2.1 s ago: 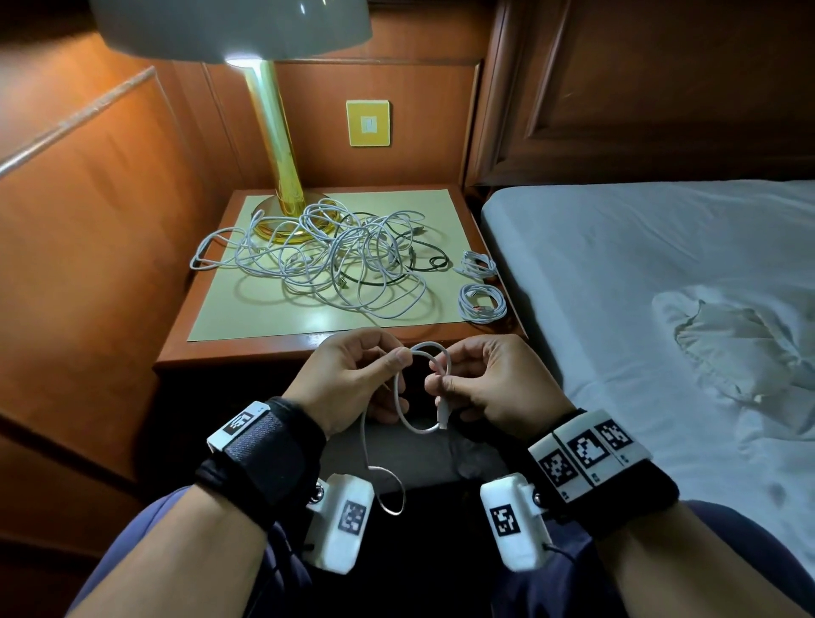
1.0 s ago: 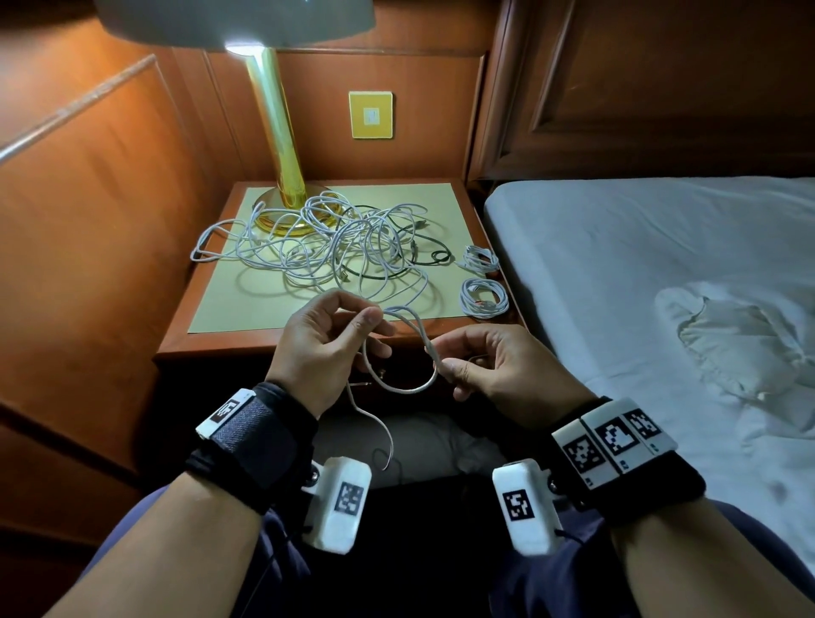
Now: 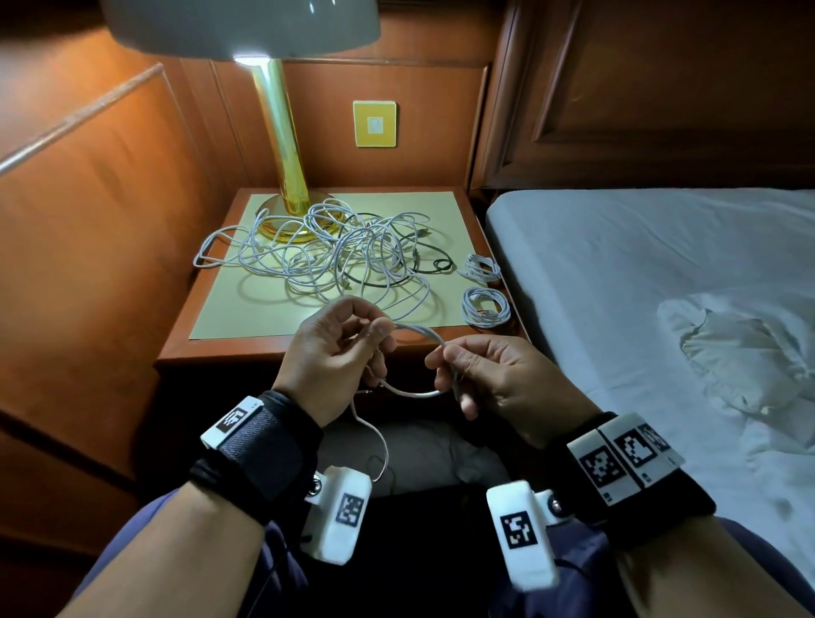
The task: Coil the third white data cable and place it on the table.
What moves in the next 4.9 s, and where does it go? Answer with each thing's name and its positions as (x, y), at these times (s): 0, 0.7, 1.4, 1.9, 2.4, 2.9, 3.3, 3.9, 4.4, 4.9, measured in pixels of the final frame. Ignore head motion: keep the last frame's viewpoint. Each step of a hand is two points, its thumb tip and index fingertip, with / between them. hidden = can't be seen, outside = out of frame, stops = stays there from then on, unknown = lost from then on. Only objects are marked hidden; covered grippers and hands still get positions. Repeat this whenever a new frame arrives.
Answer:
white data cable: (413, 361) (505, 291) (466, 333) (438, 358) (435, 377) (427, 371) (434, 369) (453, 378) (498, 321) (486, 314)
left hand: (384, 324)/(382, 332) (330, 318)/(330, 323) (415, 367)/(411, 370) (414, 353)/(409, 358) (403, 335)/(396, 343) (416, 345)/(402, 371) (419, 360)/(402, 374) (435, 361)/(453, 337) (394, 325)/(387, 332) (400, 366)/(417, 357)
right hand: (448, 348)/(431, 366) (555, 288)/(539, 294) (482, 321)/(471, 331) (450, 359)/(450, 382) (447, 350)/(453, 379) (446, 326)/(452, 363) (459, 323)/(454, 359) (484, 347)/(475, 381) (543, 299)/(542, 326) (511, 301)/(502, 335)

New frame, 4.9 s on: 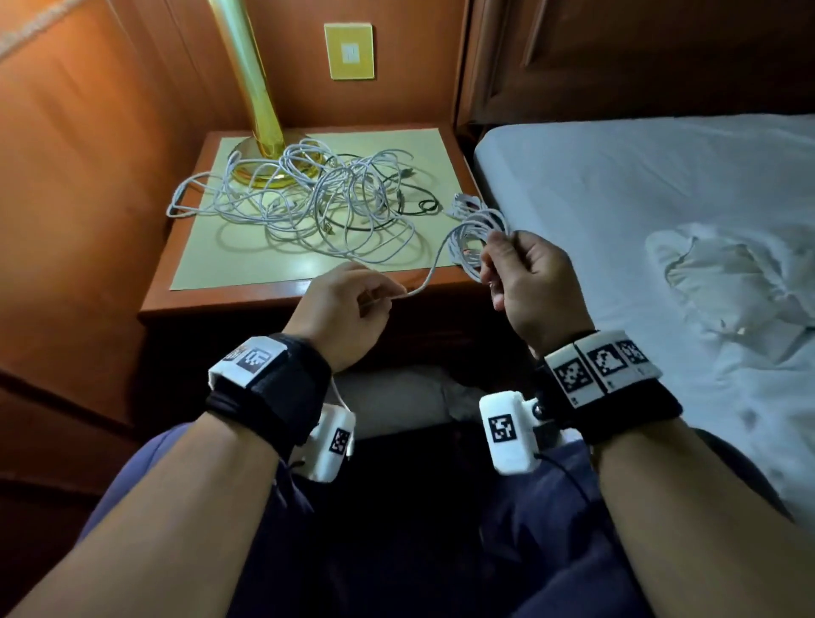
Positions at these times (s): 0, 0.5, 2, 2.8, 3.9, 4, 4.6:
white data cable: (469, 245) (447, 272) (423, 309) (424, 307) (436, 283) (437, 277) (420, 302)
left hand: (384, 304)/(401, 293) (411, 304)/(415, 296) (423, 316)/(413, 280) (405, 286)/(417, 264) (388, 263)/(394, 277) (399, 286)/(408, 283) (379, 248)/(404, 291)
right hand: (494, 229)/(485, 265) (452, 256)/(456, 282) (439, 263)/(450, 300) (444, 272)/(431, 272) (464, 249)/(450, 255) (468, 244)/(453, 253) (439, 266)/(428, 275)

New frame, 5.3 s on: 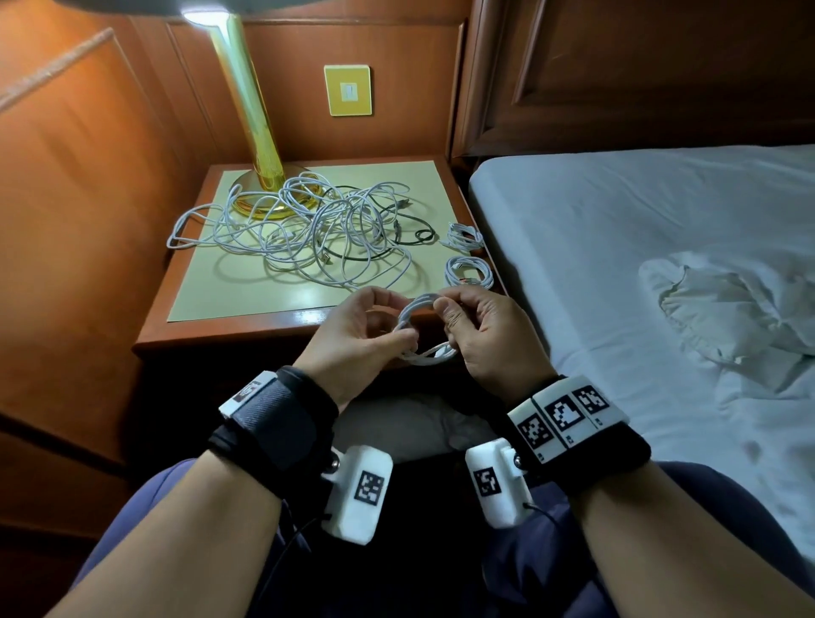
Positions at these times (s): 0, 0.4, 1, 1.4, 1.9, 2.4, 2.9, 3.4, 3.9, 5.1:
white data cable: (425, 329) (444, 309) (433, 299) (429, 299) (417, 295) (417, 308) (415, 309) (401, 313) (401, 321) (418, 287)
left hand: (418, 335)/(406, 313) (398, 308)/(409, 309) (399, 319)/(399, 323) (405, 332)/(405, 347) (417, 319)/(399, 307) (413, 329)/(422, 318) (409, 328)/(406, 289) (418, 320)/(407, 280) (408, 353)/(389, 291) (420, 334)/(398, 277)
right hand: (440, 297)/(429, 300) (463, 277)/(456, 270) (465, 275)/(448, 280) (459, 273)/(446, 270) (452, 278)/(433, 286) (447, 287)/(438, 290) (445, 295)/(437, 303) (427, 302)/(423, 308) (426, 311)/(427, 312) (444, 292)/(448, 290)

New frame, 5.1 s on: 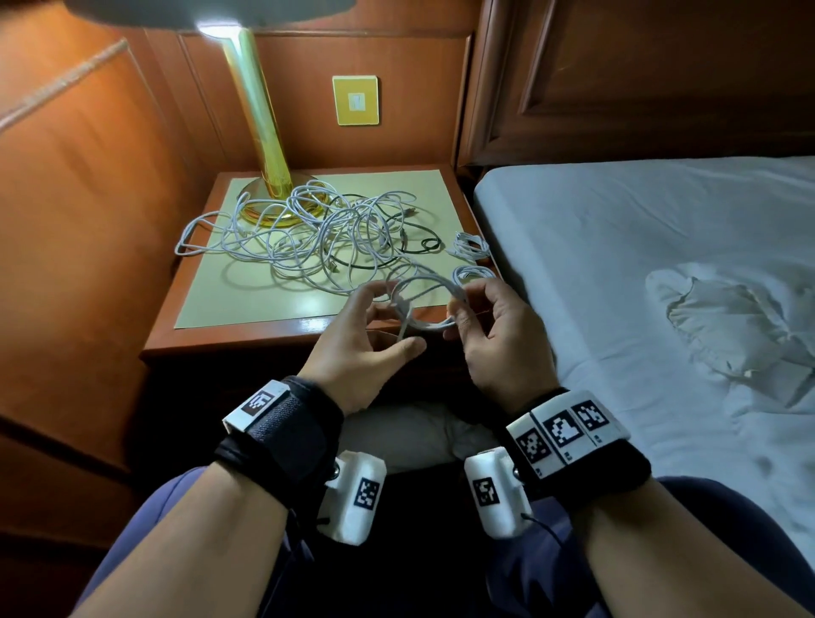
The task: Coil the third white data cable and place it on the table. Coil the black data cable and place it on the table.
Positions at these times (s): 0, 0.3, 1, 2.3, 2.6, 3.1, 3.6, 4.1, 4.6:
white data cable: (427, 297) (432, 278) (413, 301) (448, 301) (487, 237) (488, 209) (455, 220) stops
black data cable: (399, 241) (399, 241) (399, 241) (399, 241) (399, 241) (399, 241) (399, 241) (399, 241) (375, 269)
tangle of white cables: (313, 238) (313, 238) (313, 238) (313, 238) (313, 238) (313, 238) (313, 238) (298, 235) (290, 241)
left hand: (429, 345)/(407, 288) (432, 325)/(411, 305) (424, 317)/(409, 304) (391, 295)/(386, 300) (395, 278)/(391, 277) (430, 241)/(432, 235) (420, 254)/(408, 251) (394, 285)/(397, 271) (341, 294)/(345, 287)
right hand: (453, 302)/(457, 301) (459, 290)/(459, 292) (434, 315)/(438, 320) (460, 302)/(458, 305) (494, 240)/(495, 244) (495, 203)/(500, 205) (466, 203)/(467, 223) (397, 224)/(408, 225) (376, 300)/(383, 300)

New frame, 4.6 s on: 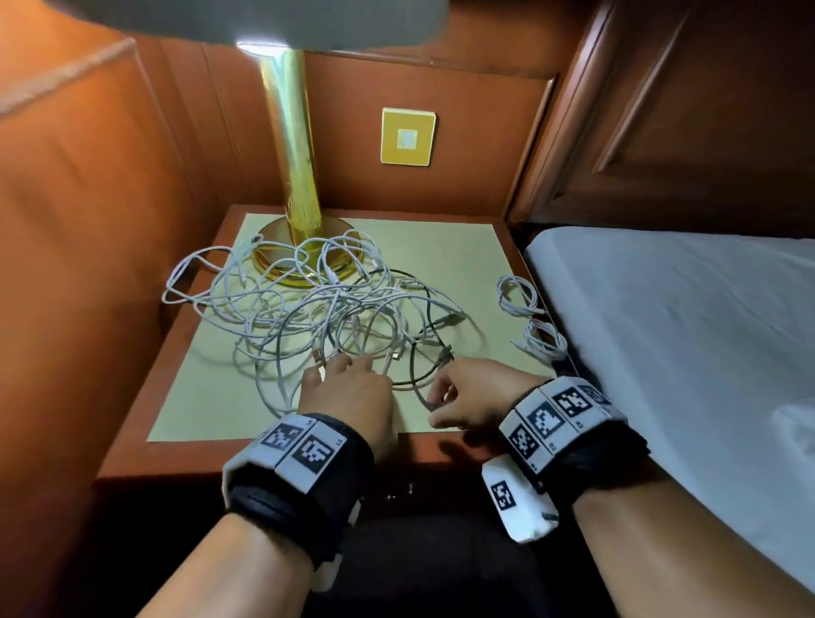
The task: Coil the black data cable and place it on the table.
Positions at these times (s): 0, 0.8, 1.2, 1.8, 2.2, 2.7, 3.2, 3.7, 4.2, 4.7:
black data cable: (414, 347) (416, 392) (385, 391) (376, 405) (390, 426) (386, 439) (471, 354) (492, 469) (481, 398) (514, 443)
tangle of white cables: (316, 312) (316, 346) (314, 334) (318, 319) (314, 323) (311, 322) (302, 327) (303, 326) (307, 329) (312, 347)
left hand: (386, 410)/(387, 391) (353, 511)/(359, 463) (342, 476)/(353, 449) (312, 393)/(339, 396) (310, 380)/(333, 377) (341, 397)/(356, 399) (359, 391)/(355, 372) (370, 394)/(363, 374) (385, 405)/(374, 377) (432, 412)/(401, 407)
right hand: (429, 418)/(437, 413) (465, 435)/(518, 496) (396, 437)/(396, 399) (400, 458)/(404, 449) (407, 486)/(422, 485) (413, 426)/(418, 391) (514, 353)/(482, 369) (471, 431)/(496, 455) (503, 398)/(574, 460) (605, 465)/(643, 518)

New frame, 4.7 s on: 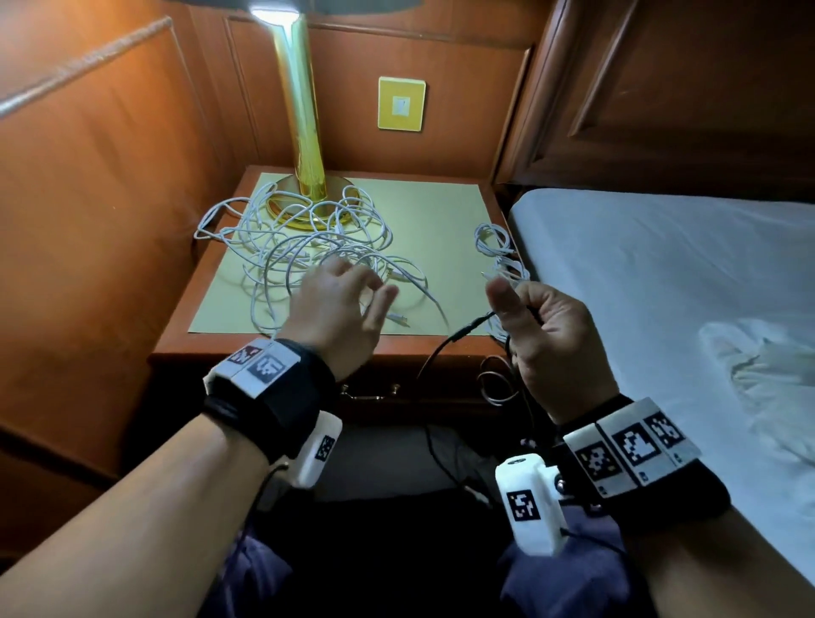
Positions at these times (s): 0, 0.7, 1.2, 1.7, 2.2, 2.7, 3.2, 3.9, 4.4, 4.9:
black data cable: (469, 331) (413, 525) (440, 430) (512, 322) (460, 366) (452, 385) (439, 383) (443, 391) (421, 370) (423, 369)
left hand: (397, 286)/(379, 294) (371, 412)/(398, 439) (384, 412)/(376, 409) (399, 354)/(390, 377) (428, 381)/(430, 388) (428, 359)/(426, 391) (424, 356)/(429, 381) (439, 362)/(437, 390) (398, 336)/(399, 363) (398, 334)/(397, 351)
right hand: (494, 284)/(529, 334) (419, 536)/(408, 569) (484, 434)/(507, 479) (620, 322)/(621, 319) (465, 382)/(469, 411) (489, 382)/(478, 399) (449, 388)/(439, 372) (444, 379)/(462, 385) (464, 362)/(473, 348) (463, 373)/(456, 372)

